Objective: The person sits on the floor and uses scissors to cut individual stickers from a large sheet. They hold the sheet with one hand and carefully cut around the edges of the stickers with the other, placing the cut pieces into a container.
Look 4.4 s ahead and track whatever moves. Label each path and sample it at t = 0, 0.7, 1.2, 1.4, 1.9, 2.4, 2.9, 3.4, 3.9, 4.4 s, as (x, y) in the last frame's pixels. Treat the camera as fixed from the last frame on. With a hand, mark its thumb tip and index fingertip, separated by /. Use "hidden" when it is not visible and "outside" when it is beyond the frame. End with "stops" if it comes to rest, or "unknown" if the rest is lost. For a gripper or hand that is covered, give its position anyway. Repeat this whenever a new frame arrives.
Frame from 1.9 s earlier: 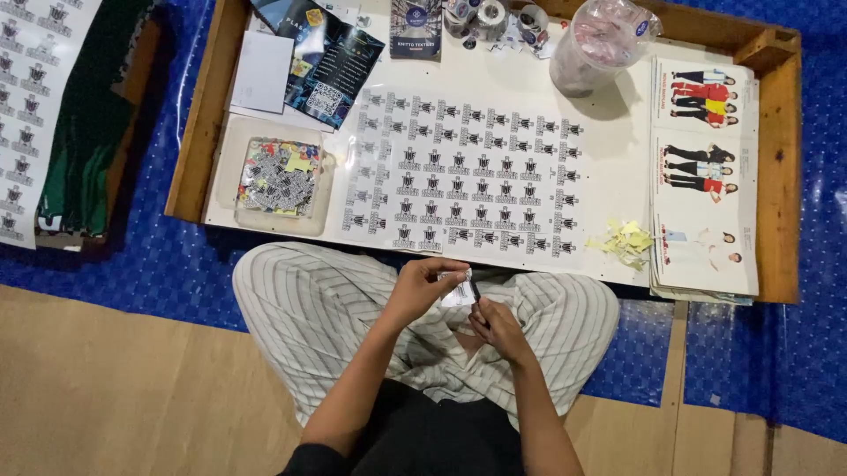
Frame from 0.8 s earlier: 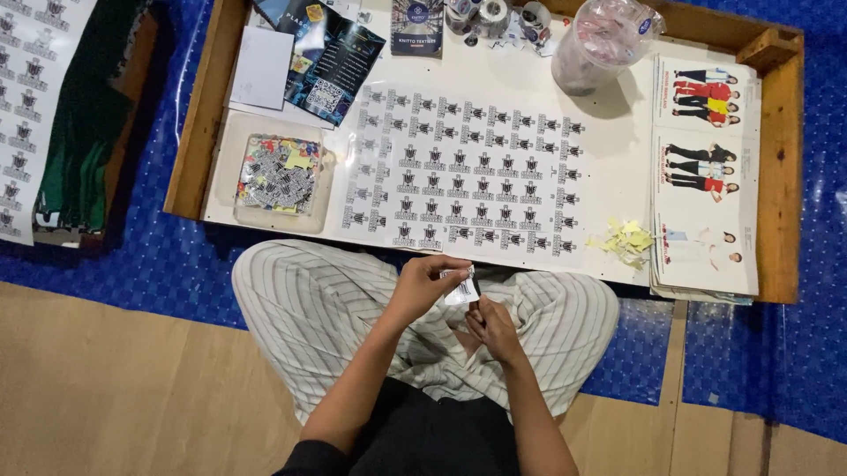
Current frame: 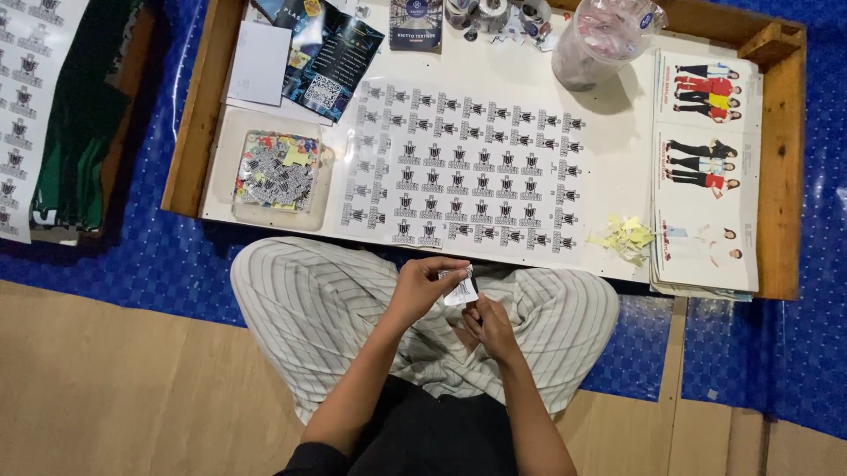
small printed logo sticker piece: (459, 287) (465, 288) (458, 285) (454, 283) (450, 275) (453, 272) (454, 254) (454, 254) stops
left hand: (464, 277)/(467, 264) (467, 277)/(469, 263) (464, 273)/(468, 263) (461, 273)/(467, 266) (460, 271)/(463, 261) (459, 280)/(463, 257) (467, 261)/(456, 240) (469, 261)/(459, 248) (469, 265)/(463, 251) (470, 270)/(464, 257)

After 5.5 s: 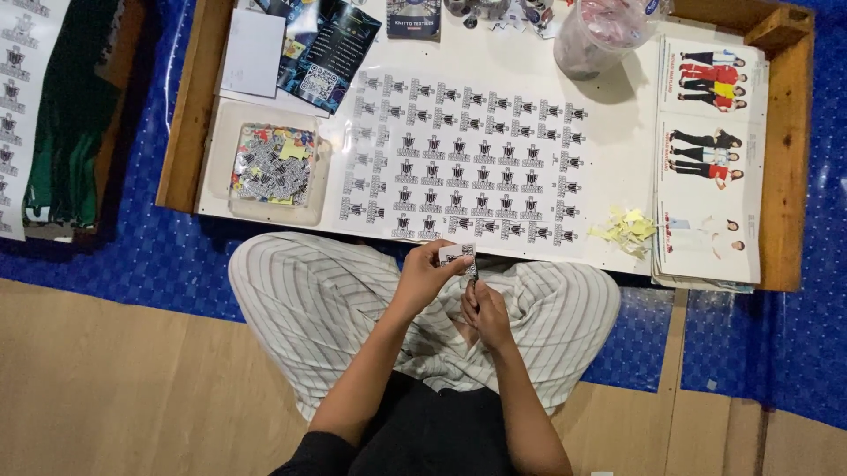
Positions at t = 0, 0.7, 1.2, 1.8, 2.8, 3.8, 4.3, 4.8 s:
small printed logo sticker piece: (458, 259) (461, 262) (461, 262) (463, 264) (463, 266) (465, 266) (457, 262) (457, 235)
left hand: (470, 262)/(463, 256) (468, 261)/(465, 258) (468, 258)/(469, 256) (470, 261)/(469, 258) (471, 263)/(469, 262) (472, 266)/(472, 262) (458, 267)/(462, 264) (469, 246)/(460, 232)

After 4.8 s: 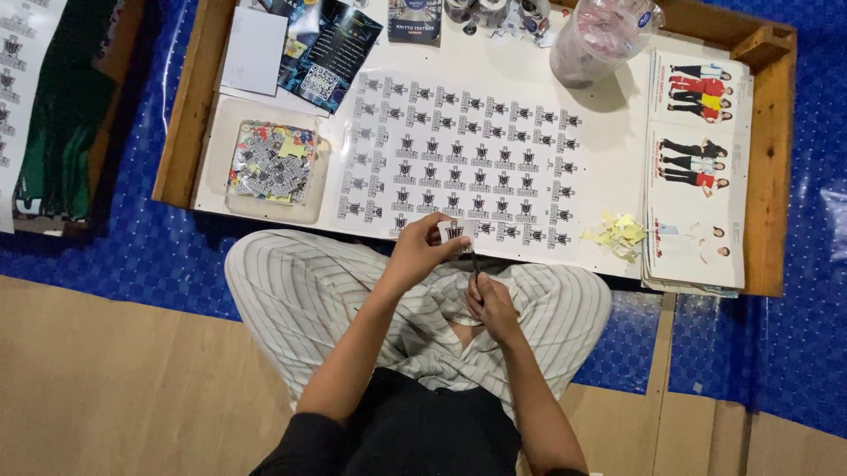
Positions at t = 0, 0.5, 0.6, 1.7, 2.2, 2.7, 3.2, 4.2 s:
left hand: (467, 244)/(458, 231) (468, 254)/(455, 250) (468, 254)/(457, 251) (462, 259)/(453, 249) (461, 258)/(454, 248) (459, 257)/(450, 246) (462, 255)/(453, 245) (469, 242)/(454, 224)

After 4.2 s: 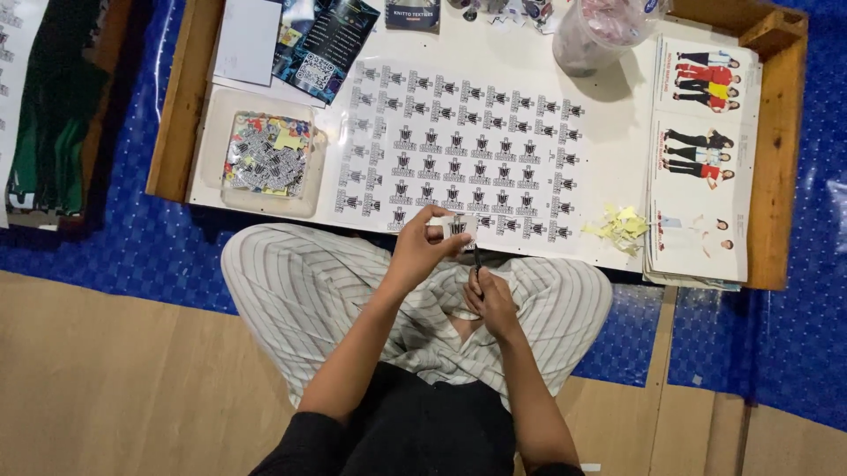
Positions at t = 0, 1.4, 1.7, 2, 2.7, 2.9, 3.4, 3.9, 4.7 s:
left hand: (472, 238)/(457, 220) (478, 240)/(477, 216) (482, 236)/(478, 210) (473, 233)/(468, 209) (471, 244)/(476, 219) (471, 244)/(478, 220) (476, 244)/(475, 218) (483, 246)/(478, 220) (486, 246)/(482, 225)

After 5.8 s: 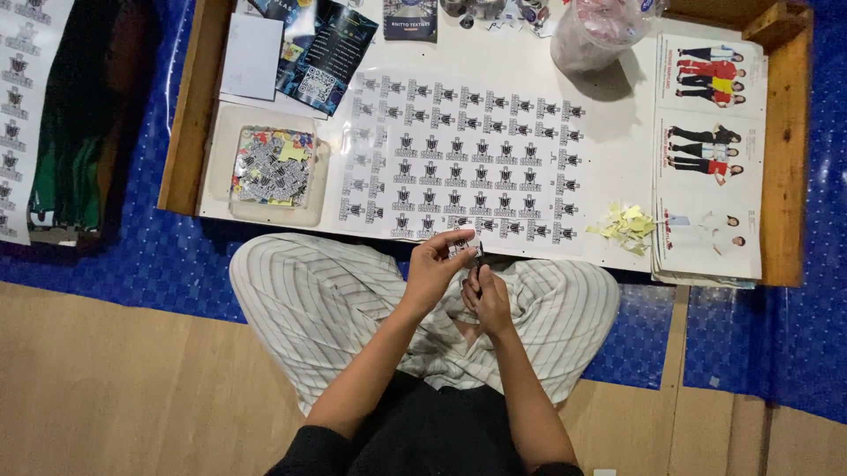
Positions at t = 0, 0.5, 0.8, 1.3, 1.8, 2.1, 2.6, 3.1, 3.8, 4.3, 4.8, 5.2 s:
small printed logo sticker piece: (463, 247) (459, 249) (461, 249) (460, 248) (476, 231) (475, 229) (474, 230) (475, 231) stops

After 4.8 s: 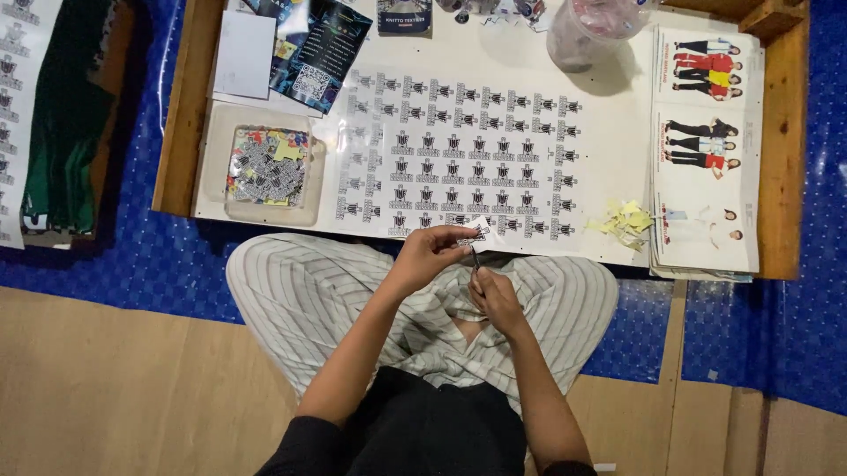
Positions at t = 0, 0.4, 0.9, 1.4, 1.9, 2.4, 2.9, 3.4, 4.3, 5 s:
left hand: (469, 254)/(475, 236) (468, 254)/(476, 236) (470, 256)/(477, 237) (470, 258)/(477, 238) (470, 257)/(478, 235) (470, 248)/(465, 222) (471, 251)/(457, 218) (470, 250)/(457, 222) (473, 252)/(459, 226) (474, 257)/(470, 226)

